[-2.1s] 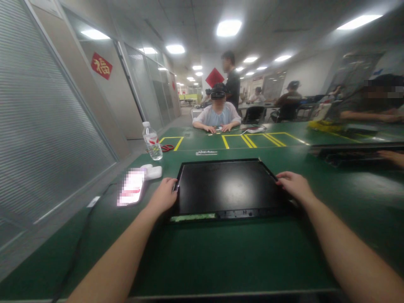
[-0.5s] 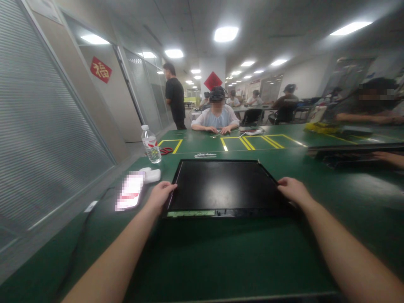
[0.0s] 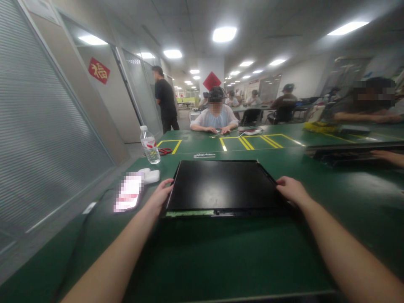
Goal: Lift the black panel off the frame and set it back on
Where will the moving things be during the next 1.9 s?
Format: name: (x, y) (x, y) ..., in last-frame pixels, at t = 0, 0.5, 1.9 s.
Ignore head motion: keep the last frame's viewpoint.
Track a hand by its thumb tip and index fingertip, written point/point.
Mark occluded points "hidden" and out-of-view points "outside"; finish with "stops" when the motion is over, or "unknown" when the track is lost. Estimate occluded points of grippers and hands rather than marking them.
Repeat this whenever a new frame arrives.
left hand: (180, 183)/(174, 180) (180, 187)/(179, 181) (181, 183)/(180, 173)

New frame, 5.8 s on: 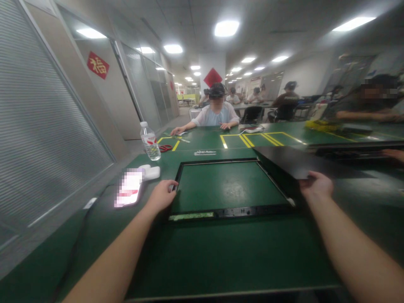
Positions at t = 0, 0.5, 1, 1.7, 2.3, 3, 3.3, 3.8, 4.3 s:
flat black panel: (303, 162) (279, 157) (244, 166) (232, 175) (219, 174) (219, 177) (220, 177) (225, 178) (214, 174)
left hand: (173, 192)/(178, 186) (175, 186)/(176, 181) (173, 176)/(176, 176) (178, 181)/(174, 179) (173, 179)/(171, 176) (176, 181)/(173, 178) (177, 182)/(173, 179) (180, 184)/(176, 182) (170, 179)/(168, 176)
right hand: (306, 174)/(314, 172) (301, 168)/(307, 163) unknown

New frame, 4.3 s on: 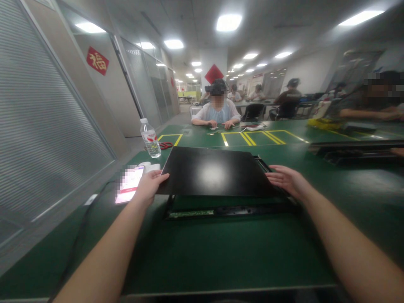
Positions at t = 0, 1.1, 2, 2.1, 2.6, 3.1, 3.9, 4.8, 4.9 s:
flat black panel: (214, 172) (226, 177) stops
left hand: (170, 176)/(168, 173) (181, 182)/(176, 180) (183, 182)/(180, 179) (183, 182)/(180, 179) (183, 182)/(180, 179) (182, 183)/(180, 179) (183, 183)/(180, 179) (183, 183)/(180, 176) (183, 183)/(179, 175)
right hand: (274, 170)/(269, 167) (278, 170)/(276, 170) (273, 177)/(272, 174) (273, 177)/(272, 174) (273, 178)/(271, 176) stops

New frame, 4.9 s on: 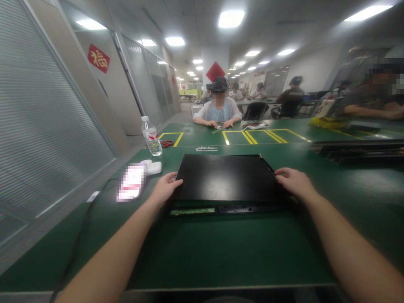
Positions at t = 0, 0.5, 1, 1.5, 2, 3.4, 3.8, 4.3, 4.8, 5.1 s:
left hand: (184, 181)/(180, 173) (183, 182)/(180, 176) (182, 186)/(180, 182) (182, 187)/(180, 183) (187, 200)/(190, 188) (178, 187)/(173, 187) (174, 186)/(172, 191) (173, 182)/(170, 183) (176, 179)/(174, 175) (178, 176)/(175, 170)

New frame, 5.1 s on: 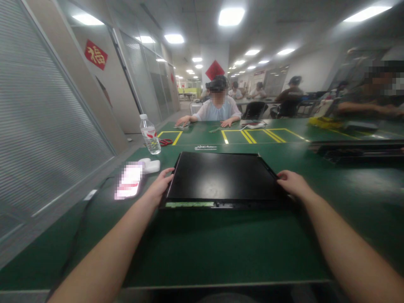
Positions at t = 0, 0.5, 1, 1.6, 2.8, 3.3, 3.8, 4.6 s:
flat black panel: (225, 176) (225, 175) (226, 177) (225, 177) (235, 164) (254, 167) (290, 154) (306, 161)
left hand: (177, 174)/(174, 169) (182, 174)/(180, 174) unknown
right hand: (279, 182)/(277, 178) (279, 181)/(277, 178) (279, 182)/(276, 178) (279, 182)/(276, 178) (292, 161)/(292, 159) (297, 164)/(300, 161) (317, 164)/(328, 166) (314, 174)/(327, 177)

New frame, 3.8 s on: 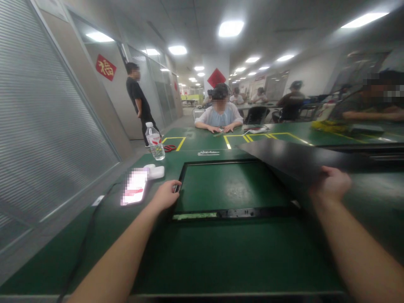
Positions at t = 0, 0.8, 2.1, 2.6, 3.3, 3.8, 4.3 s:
flat black panel: (294, 159) (310, 166) (284, 159) (247, 176) (221, 173) (218, 174) (219, 175)
left hand: (176, 194)/(181, 186) (177, 194)/(185, 187) (182, 186)/(183, 182) (180, 176)/(183, 176) (173, 175)/(175, 166) (172, 176)/(173, 168) (176, 177)/(177, 170)
right hand: (321, 169)/(332, 172) (320, 179)/(333, 182) (311, 171)/(317, 168) (294, 171)/(289, 168) (284, 171)/(280, 168) stops

